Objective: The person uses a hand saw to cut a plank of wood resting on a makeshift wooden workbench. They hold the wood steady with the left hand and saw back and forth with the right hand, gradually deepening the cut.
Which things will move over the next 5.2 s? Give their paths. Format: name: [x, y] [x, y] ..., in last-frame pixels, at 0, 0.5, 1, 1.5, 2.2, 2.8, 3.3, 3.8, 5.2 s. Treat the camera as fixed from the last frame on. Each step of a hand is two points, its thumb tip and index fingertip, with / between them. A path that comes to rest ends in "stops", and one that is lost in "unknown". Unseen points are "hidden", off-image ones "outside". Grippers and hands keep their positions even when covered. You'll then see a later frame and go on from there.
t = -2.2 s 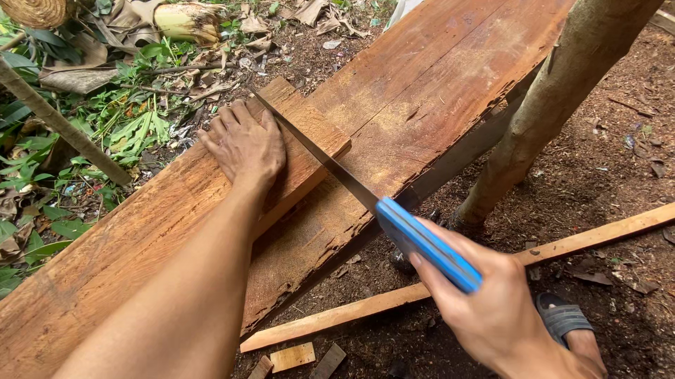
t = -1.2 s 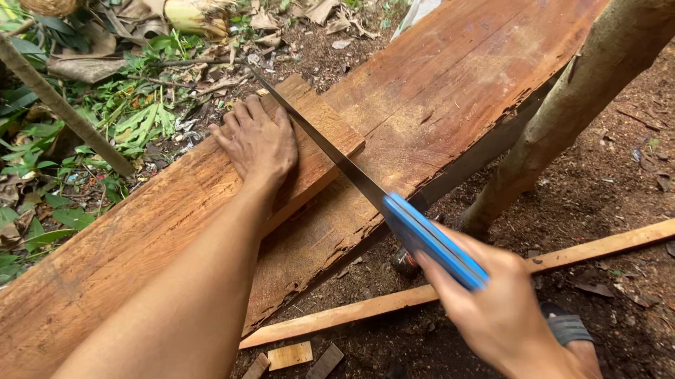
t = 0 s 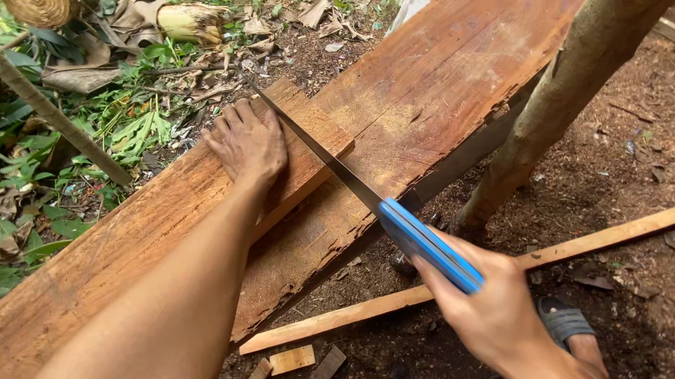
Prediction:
hand saw with blue handle: [382, 210] [346, 172] [331, 154] [356, 181] [347, 176] [353, 171] [403, 165] [380, 184] [396, 216]
thick reddish wooden plank: [160, 227] [155, 230] [154, 230] [161, 229] [159, 235] [155, 232] [155, 245] [156, 246] [165, 227]
left hand: [269, 109]/[238, 102] [268, 110]/[240, 101] [270, 111]/[238, 103] [273, 113]/[242, 105] [272, 113]/[243, 105] [279, 116]/[241, 96] [343, 162]/[293, 120] [302, 136]/[267, 111] [264, 114]/[252, 102]
right hand: [422, 266]/[419, 227] [389, 227]/[380, 203] [372, 209]/[366, 192] [397, 235]/[391, 206] [394, 232]/[389, 214] [397, 224]/[396, 188] [439, 219]/[440, 182] [417, 235]/[417, 188] [433, 272]/[429, 216]

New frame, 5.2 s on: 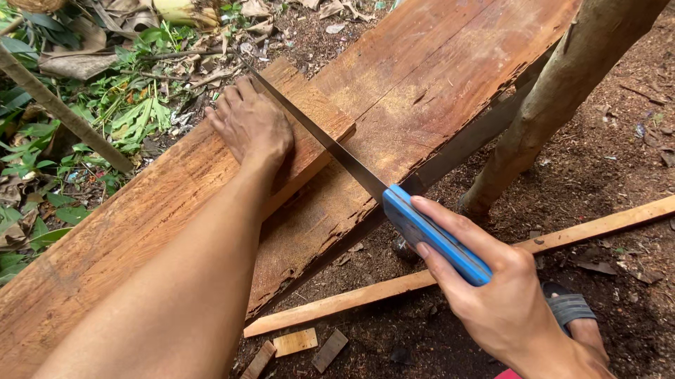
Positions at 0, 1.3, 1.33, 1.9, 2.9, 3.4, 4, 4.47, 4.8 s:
hand saw with blue handle: [386, 197] [382, 184] [367, 174] [364, 174] [385, 197] [387, 201] [397, 201] [414, 223] [350, 162]
right hand: [421, 252]/[418, 197] [409, 240]/[407, 186] [402, 232]/[399, 179] [395, 231]/[395, 182] [412, 245]/[412, 191] [406, 244]/[407, 185] [429, 257]/[431, 205] [434, 266]/[438, 213] [389, 221]/[388, 173]

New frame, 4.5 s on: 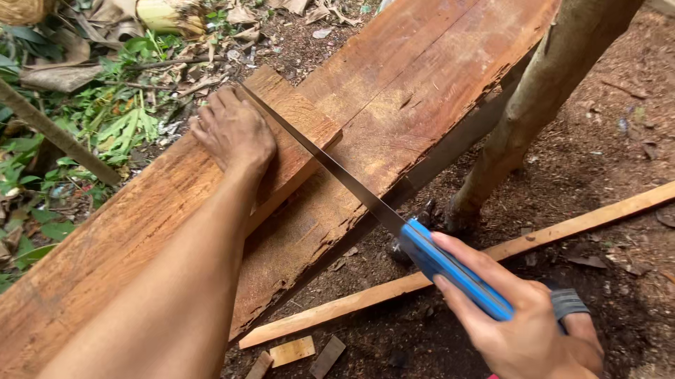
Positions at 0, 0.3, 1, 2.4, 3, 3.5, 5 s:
hand saw with blue handle: [404, 230] [338, 170] [397, 228] [350, 178] [317, 153] [347, 182] [334, 160]
right hand: [425, 273]/[427, 219] [379, 229]/[376, 181] [436, 284]/[434, 231] [387, 236]/[384, 188] [361, 205]/[350, 154] [375, 225]/[367, 164] [376, 230]/[368, 179]

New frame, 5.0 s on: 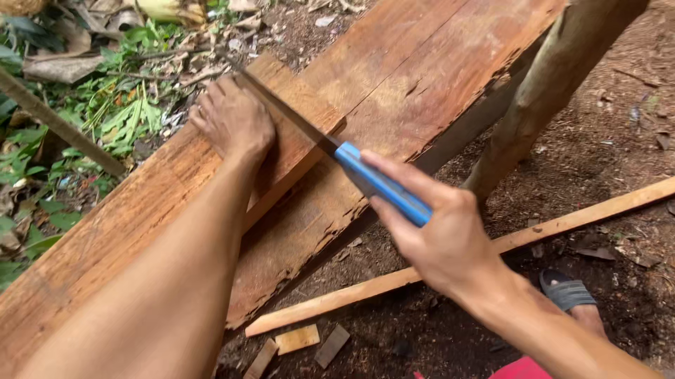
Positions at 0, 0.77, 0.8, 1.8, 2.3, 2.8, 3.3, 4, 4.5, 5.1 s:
hand saw with blue handle: [337, 152] [384, 194] [399, 205] [306, 133] [314, 141] [382, 195] [370, 188] [318, 132] [315, 150] [317, 158]
thick reddish wooden plank: [153, 211] [151, 215] [155, 213] [145, 213] [151, 212] [161, 211] [156, 212] [160, 214] [162, 238] [153, 231]
left hand: [246, 89]/[237, 88] [243, 96]/[236, 88] [244, 96]/[236, 87] [237, 99]/[228, 88] [248, 102]/[240, 89] [250, 101]/[243, 92] [246, 94]/[233, 88] [269, 146]/[225, 107] [199, 301]/[161, 218] [270, 154]/[228, 118]
right hand: [380, 222]/[372, 171] [423, 248]/[418, 189] [439, 262]/[435, 201] [355, 187]/[342, 139] [355, 190]/[341, 136] [412, 236]/[408, 176] [412, 243]/[407, 185] [350, 174]/[346, 121] [345, 180]/[341, 128] [351, 209]/[349, 144]

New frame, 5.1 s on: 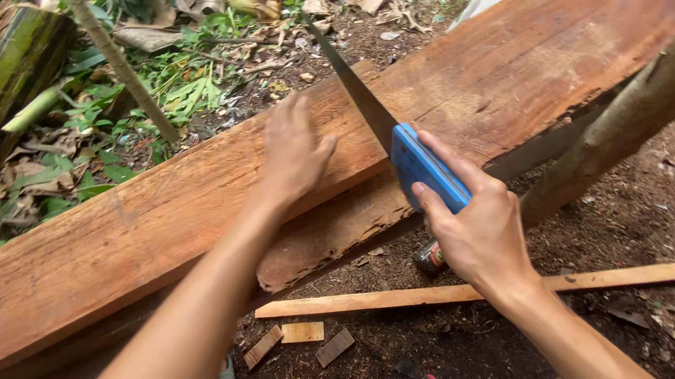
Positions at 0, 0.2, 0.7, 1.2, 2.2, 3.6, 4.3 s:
hand saw with blue handle: [394, 141] [396, 132] [445, 200] [436, 182] [401, 147] [428, 178] [443, 199]
left hand: [334, 136]/[302, 96] [354, 105]/[329, 76] [339, 102]/[311, 76] [340, 96]/[312, 67] [332, 92]/[309, 78] [331, 93]/[314, 81] [336, 91]/[318, 78]
right hand: [419, 194]/[427, 133] [415, 175]/[424, 125] [472, 257]/[477, 197] [463, 244]/[471, 189] [426, 200]/[430, 151] [459, 243]/[465, 182] [465, 251]/[474, 191]

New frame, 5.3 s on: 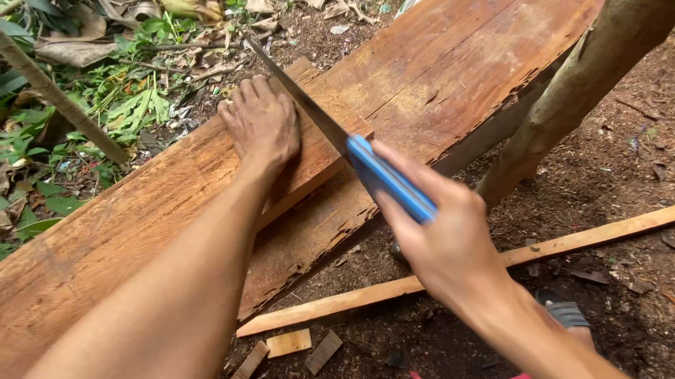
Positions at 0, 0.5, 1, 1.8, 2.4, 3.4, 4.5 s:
hand saw with blue handle: [349, 147] [334, 131] [343, 148] [371, 168] [375, 181] [353, 147] [345, 139]
right hand: [386, 213]/[380, 161] [373, 190]/[369, 135] [383, 203]/[380, 150] [407, 229]/[408, 173] [410, 246]/[415, 193] [396, 209]/[395, 159] [378, 192]/[374, 139]

